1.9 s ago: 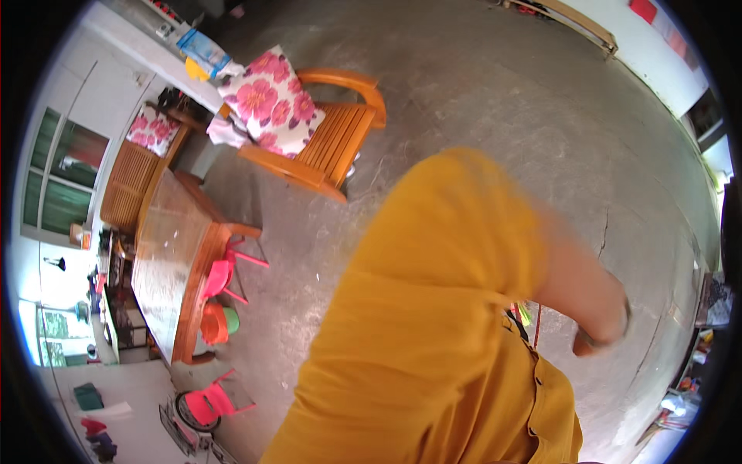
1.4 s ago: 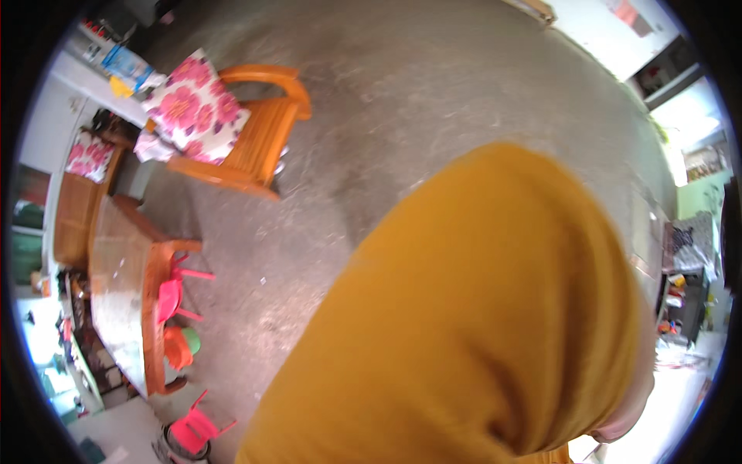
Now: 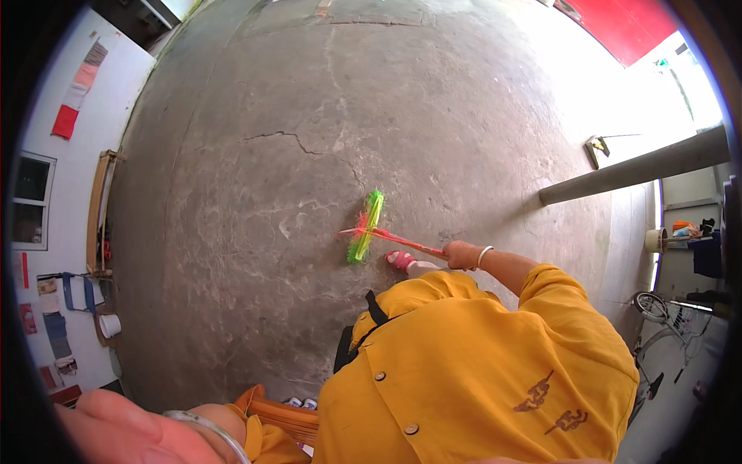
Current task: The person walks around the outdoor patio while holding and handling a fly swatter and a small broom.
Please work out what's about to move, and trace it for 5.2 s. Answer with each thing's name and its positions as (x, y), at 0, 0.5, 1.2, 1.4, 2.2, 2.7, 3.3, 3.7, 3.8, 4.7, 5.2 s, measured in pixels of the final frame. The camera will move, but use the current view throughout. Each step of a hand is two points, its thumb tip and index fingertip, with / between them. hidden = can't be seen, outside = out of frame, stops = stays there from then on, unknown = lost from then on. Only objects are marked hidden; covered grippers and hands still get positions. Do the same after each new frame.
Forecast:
red fly swatter: (391, 239) (386, 230) (380, 199) (374, 191) (318, 138) (325, 90) (451, 148) (448, 140) (450, 152) (460, 168) (444, 156)
small broom with green bristles: (370, 230) (369, 223) (361, 175) (357, 164) (308, 111) (328, 116) (326, 177) (339, 174) (349, 173) stops
right hand: (456, 262)/(458, 264) (451, 246)/(450, 247) (450, 233)/(445, 228) (439, 235)/(436, 228) (367, 201)/(362, 197) (372, 157)/(367, 151) (461, 211)/(459, 209) (456, 204)/(457, 210) (457, 215)/(457, 216) (467, 229)/(466, 227) (474, 215)/(471, 215)

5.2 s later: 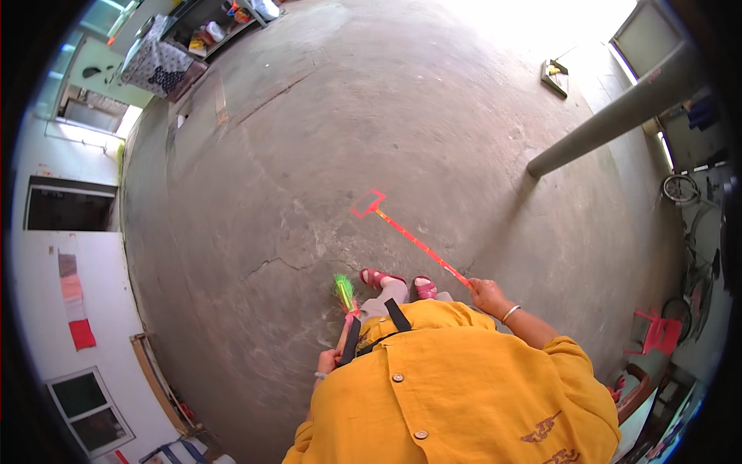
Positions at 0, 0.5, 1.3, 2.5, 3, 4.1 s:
red fly swatter: (417, 242) (394, 223) (345, 176) (411, 114) (389, 112) (333, 85)
small broom with green bristles: (349, 310) (335, 311) (324, 280) (283, 212) (276, 216) (257, 205)
left hand: (341, 348)/(347, 352) (340, 354)/(342, 353) (310, 327)/(315, 331) (299, 264)/(304, 267) (296, 245)/(299, 247) (270, 223)/(271, 224)
right hand: (474, 286)/(472, 285) (459, 262)/(454, 258) (412, 213)/(402, 202) (441, 134)/(437, 133) (427, 130)/(423, 128) (362, 90)/(362, 90)

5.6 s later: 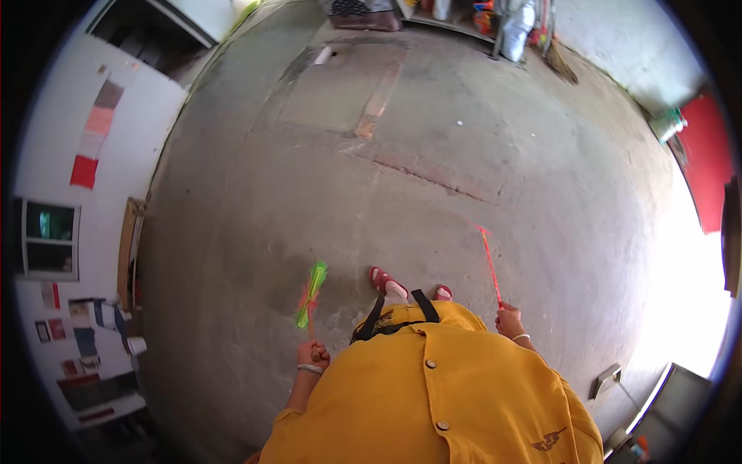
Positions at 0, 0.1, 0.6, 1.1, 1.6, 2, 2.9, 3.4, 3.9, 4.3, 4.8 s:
red fly swatter: (492, 267) (484, 261) (425, 206) (391, 174) (343, 146) (319, 139) (276, 122) (259, 110) (243, 117) (235, 116) (257, 100)
small broom with green bristles: (311, 300) (305, 307) (285, 307) (280, 289) (278, 281) (295, 299) (270, 263) (229, 244) (207, 224) (180, 189) (182, 158)
left hand: (316, 338)/(316, 342) (314, 338)/(315, 340) (304, 333)/(305, 335) (288, 314)/(289, 317) (285, 303)/(283, 306) (311, 315)/(309, 317) (266, 294)/(268, 295) (229, 267)/(232, 267) (209, 246)/(212, 247) (184, 208)/(183, 210) (180, 177)/(179, 177)
right hand: (500, 311)/(499, 300) (496, 306)/(495, 294) (455, 249)/(453, 236) (421, 203)/(420, 195) (380, 159)/(376, 156) (352, 146)/(350, 144) (296, 124)/(298, 124) (278, 108)/(279, 110) (263, 113)/(263, 114) (253, 115)/(253, 114) (271, 103)/(273, 102)

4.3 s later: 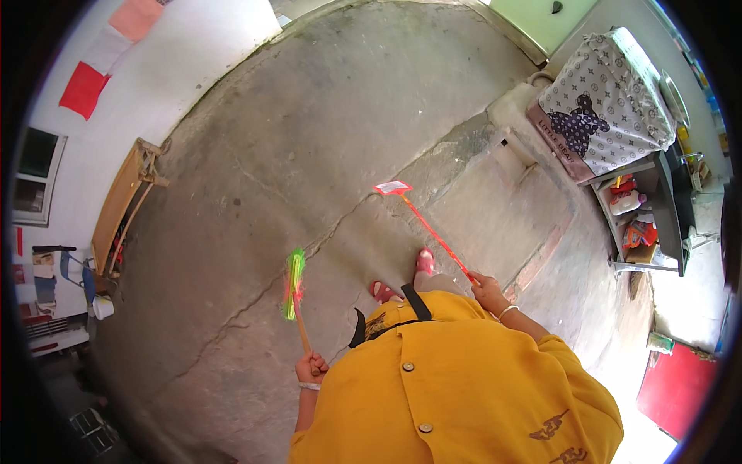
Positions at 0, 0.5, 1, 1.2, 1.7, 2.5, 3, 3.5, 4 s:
red fly swatter: (431, 230) (464, 218) (441, 202) (421, 195) (410, 195) (432, 113) (518, 90) (538, 85) (534, 61)
small broom with green bristles: (294, 293) (311, 245) (317, 233) (316, 233) (311, 233) (318, 232) (324, 233) stops
left hand: (314, 350)/(315, 356) (315, 300)/(317, 306) (318, 274)/(318, 278) (316, 276)/(315, 279) (317, 280)/(317, 283) (317, 272)/(317, 273) (332, 256)/(330, 255) (340, 252)/(340, 250) (328, 254)/(328, 252)
right hand: (477, 285)/(471, 272) (497, 273)/(493, 261) (502, 267)/(496, 252) (490, 261)/(483, 247) (473, 262)/(467, 246) (488, 223)/(489, 203) (534, 213)/(541, 193) (546, 197)/(552, 178) (541, 147)/(547, 132)

